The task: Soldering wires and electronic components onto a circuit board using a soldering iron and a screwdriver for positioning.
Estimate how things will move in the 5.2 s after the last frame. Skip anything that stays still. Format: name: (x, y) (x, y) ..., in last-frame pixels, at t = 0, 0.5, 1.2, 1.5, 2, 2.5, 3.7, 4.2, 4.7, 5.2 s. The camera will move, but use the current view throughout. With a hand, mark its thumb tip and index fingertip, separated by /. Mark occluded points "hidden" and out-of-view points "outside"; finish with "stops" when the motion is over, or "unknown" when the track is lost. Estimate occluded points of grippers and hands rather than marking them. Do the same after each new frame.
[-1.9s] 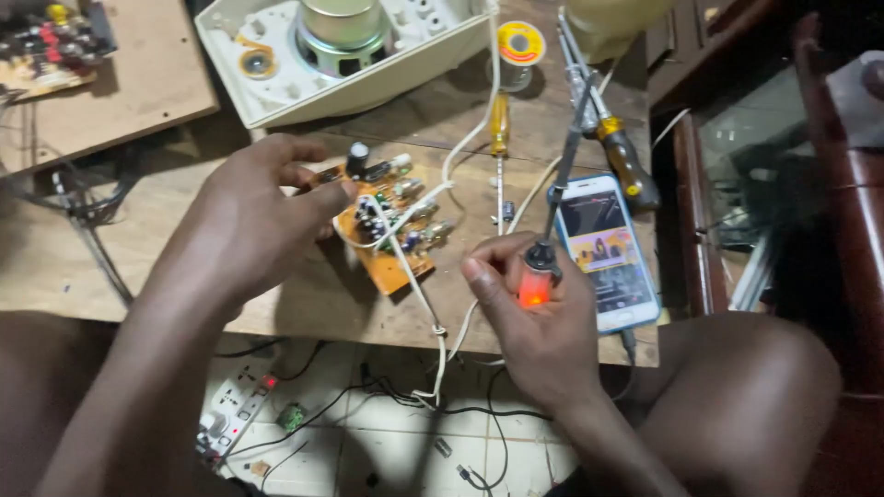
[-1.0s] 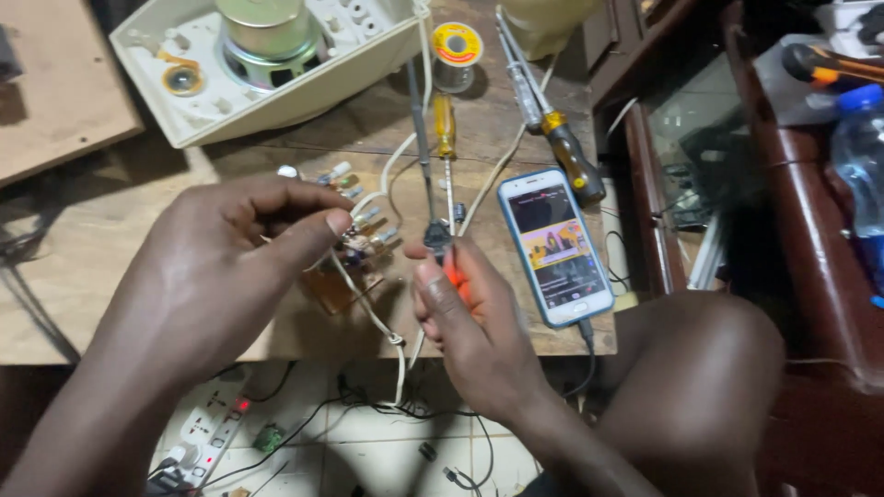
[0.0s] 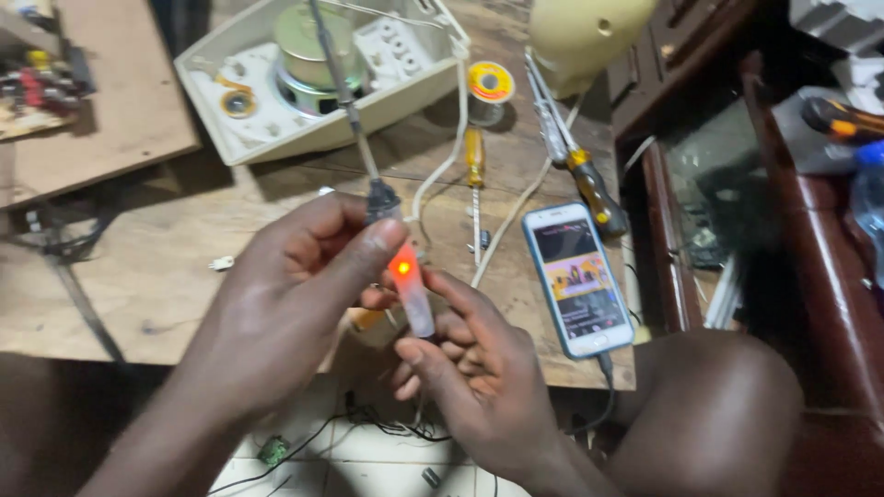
soldering iron with red-lit handle: (383, 202) (389, 221) (433, 264) (436, 273) (421, 268) (429, 290) (440, 291) (457, 285) (465, 283) (469, 282)
green and orange circuit board with white wires: (362, 312) (362, 312) (362, 312) (362, 312) (362, 312) (362, 312) (352, 260) (349, 259) (356, 263) (361, 269)
left hand: (395, 231)/(409, 243) (410, 251)/(403, 262) (446, 301)/(427, 293) (442, 309)/(409, 325) (421, 287)/(382, 337) (436, 319)/(409, 344) (293, 286)/(318, 272) (275, 287)/(297, 246) (301, 261)/(289, 198) (309, 245)/(311, 216)
right hand: (404, 351)/(424, 272) (389, 361)/(389, 333) (417, 360)/(403, 336) (427, 340)/(422, 360) (410, 349)/(409, 369) (416, 350)/(419, 385) (421, 334)/(409, 327) (433, 316)/(428, 355) (434, 311)/(413, 306) (426, 315)/(405, 302)

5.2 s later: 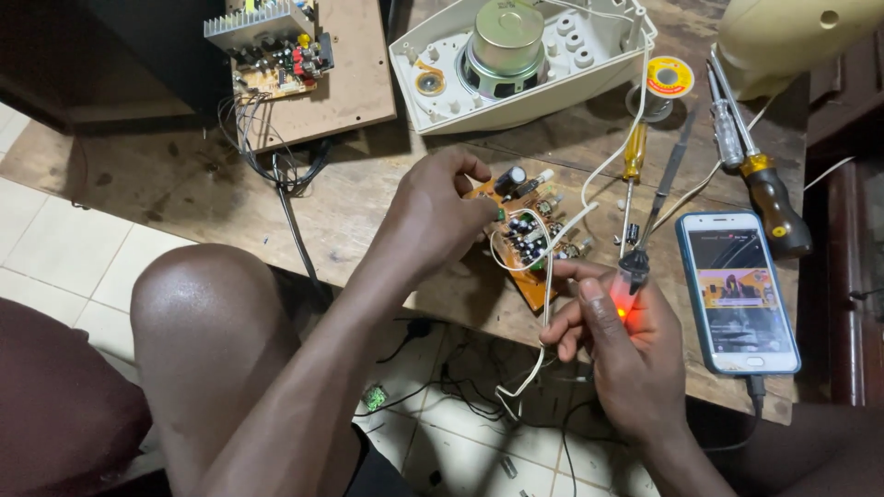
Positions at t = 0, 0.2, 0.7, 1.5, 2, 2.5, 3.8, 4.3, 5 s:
soldering iron with red-lit handle: (634, 264) (656, 273) (710, 244) (724, 230) (710, 232) (704, 236) (696, 242) stops
green and orange circuit board with white wires: (526, 235) (530, 238) (551, 236) (564, 249) (555, 245) (552, 247) (551, 242) (553, 245) (545, 239)
left hand: (486, 206)/(487, 182) (500, 198)/(507, 150) (534, 185)/(540, 160) (558, 199)/(534, 162) (552, 205)/(554, 171) (544, 207)/(528, 157) (552, 231)/(537, 162) (552, 234)/(533, 188) (552, 221)/(519, 152)
right hand: (586, 286)/(560, 273) (590, 288)/(567, 274) (607, 277)/(642, 284) (644, 259)/(661, 271) (629, 261)/(655, 280) (622, 268)/(649, 280) (610, 282)/(639, 285) (605, 285)/(634, 285) (598, 289)/(636, 284)

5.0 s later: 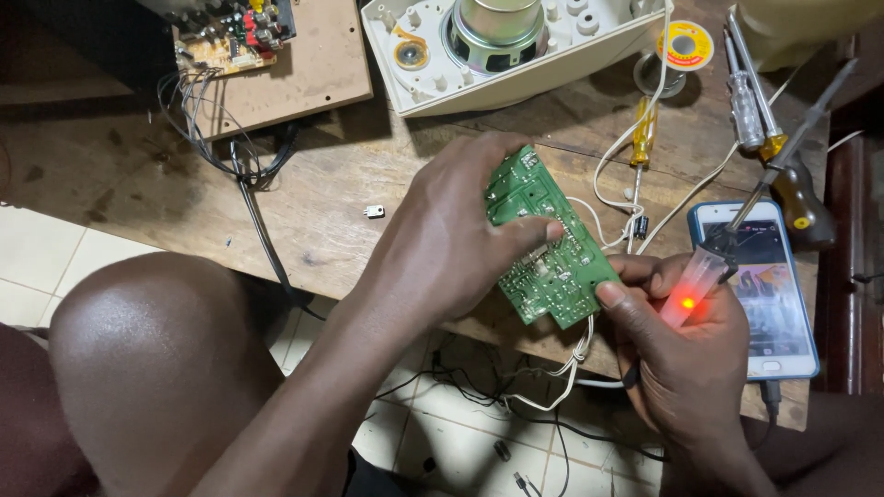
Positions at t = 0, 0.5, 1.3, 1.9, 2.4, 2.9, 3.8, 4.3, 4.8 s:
soldering iron with red-lit handle: (720, 244) (698, 256) (731, 242) (623, 294) (596, 303) (593, 304) (587, 316) (591, 312) (595, 315)
green and orange circuit board with white wires: (547, 242) (536, 231) (566, 199) (460, 124) (476, 133) (487, 138) (505, 151) (503, 152) (497, 150)
left hand: (557, 225)/(517, 140) (544, 201)/(508, 141) (569, 195)/(548, 149) (453, 99)/(402, 63) (473, 109)/(419, 60) (484, 114)/(443, 63) (502, 129)/(467, 68) (500, 130)/(467, 72) (495, 121)/(457, 75)
right hand: (606, 295)/(650, 291) (587, 294)/(604, 302) (617, 276)/(660, 287) (618, 327)/(586, 328) (595, 346)/(610, 366) (595, 346)/(607, 369) (586, 350)/(597, 397) (592, 356)/(602, 320) (601, 355)/(608, 375)

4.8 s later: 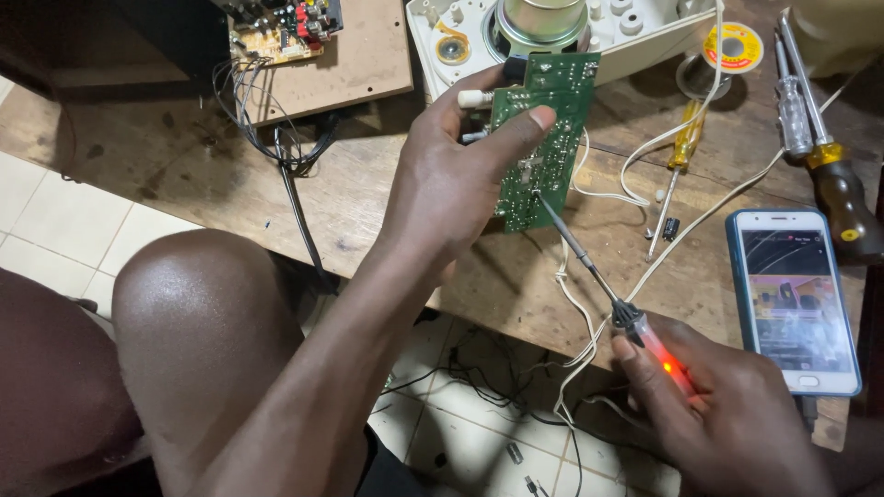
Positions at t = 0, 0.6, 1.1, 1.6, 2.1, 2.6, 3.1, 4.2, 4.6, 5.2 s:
green and orange circuit board with white wires: (540, 142) (534, 139) (539, 141) (540, 149) (539, 156) (536, 161) (528, 158) (522, 151) stops
left hand: (543, 111)/(504, 67) (534, 98)/(525, 105) (535, 103)/(531, 99) (540, 109)/(531, 111) (540, 115)/(532, 119) (533, 119)/(464, 113) (525, 115)/(518, 118) (510, 109)/(514, 106) (509, 108)/(516, 105) (509, 107)/(521, 122)
right hand: (631, 355)/(636, 376) (634, 351)/(654, 426) (631, 349)/(655, 429) (623, 346)/(651, 429) (621, 351)/(651, 419) (620, 356)/(631, 382) (621, 356)/(630, 325) (629, 347)/(636, 331) (633, 345)/(636, 325) (642, 331)/(648, 306)

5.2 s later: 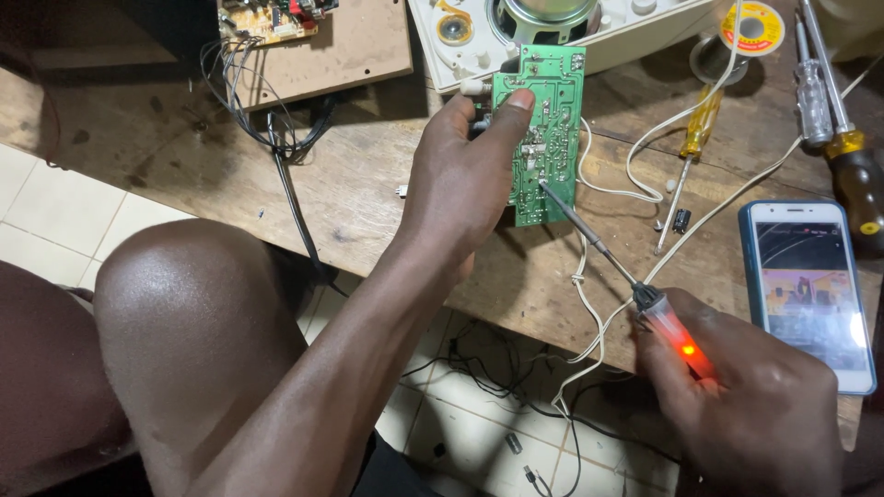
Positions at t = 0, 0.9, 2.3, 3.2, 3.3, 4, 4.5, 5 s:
soldering iron with red-lit handle: (645, 295) (666, 289) (653, 315) (670, 295) (668, 293) (687, 284) stops
green and orange circuit board with white wires: (539, 135) (540, 135) (541, 129) (567, 160) (569, 171) (589, 208) (586, 214) (583, 214)
left hand: (520, 91)/(532, 107) (523, 90)/(533, 86) (531, 83)/(525, 75) (553, 121)/(488, 95) (565, 139)/(515, 111) (585, 201)/(556, 139) (583, 203)/(570, 146) (569, 210)/(550, 133)
right hand: (654, 329)/(661, 303) (673, 320)/(678, 304) (653, 352)/(680, 393) (646, 329)/(628, 324) (645, 329)/(627, 317) (651, 316)/(640, 309) (642, 312)/(643, 302) (639, 312)/(639, 307)

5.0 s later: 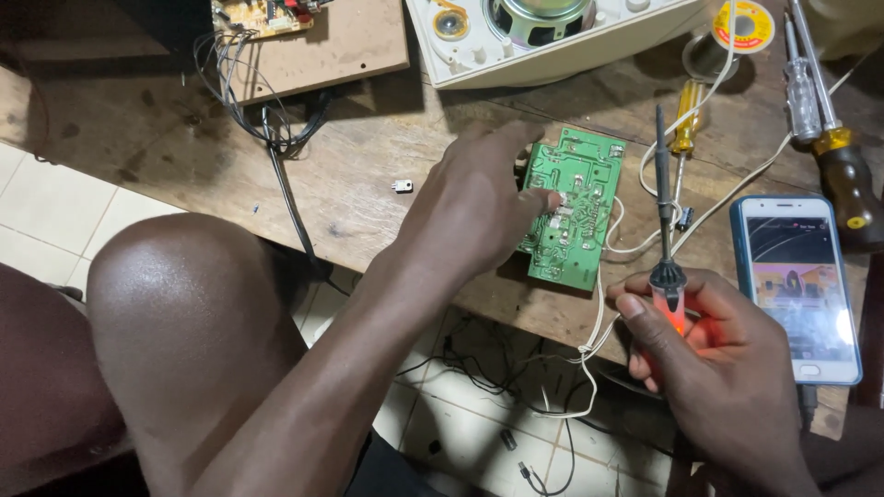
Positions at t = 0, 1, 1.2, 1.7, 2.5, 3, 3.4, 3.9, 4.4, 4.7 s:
soldering iron with red-lit handle: (667, 276) (667, 274) (667, 275) (665, 273) (673, 274) (672, 283) (676, 288) (669, 306) (674, 299) (678, 298)
green and orange circuit board with white wires: (572, 207) (573, 207) (574, 206) (574, 207) (573, 197) (571, 197) (570, 187) (582, 134) (564, 139) (577, 161)
left hand: (558, 203)/(539, 127) (574, 230)/(534, 144) (571, 228)/(534, 150) (568, 227)/(534, 157) (558, 210)/(529, 144) (510, 207)/(529, 234) (560, 276)/(534, 225) (559, 221)/(556, 173) (510, 155)/(526, 169) (516, 158)/(497, 174)
right hand: (627, 304)/(627, 299) (623, 303)/(625, 298) (622, 304)/(634, 311) (621, 303)/(639, 314) (632, 299)/(631, 302) (629, 310)/(622, 300) (635, 310)/(629, 298) (626, 329)/(620, 314) (633, 323)/(628, 310) (640, 322)/(631, 307)

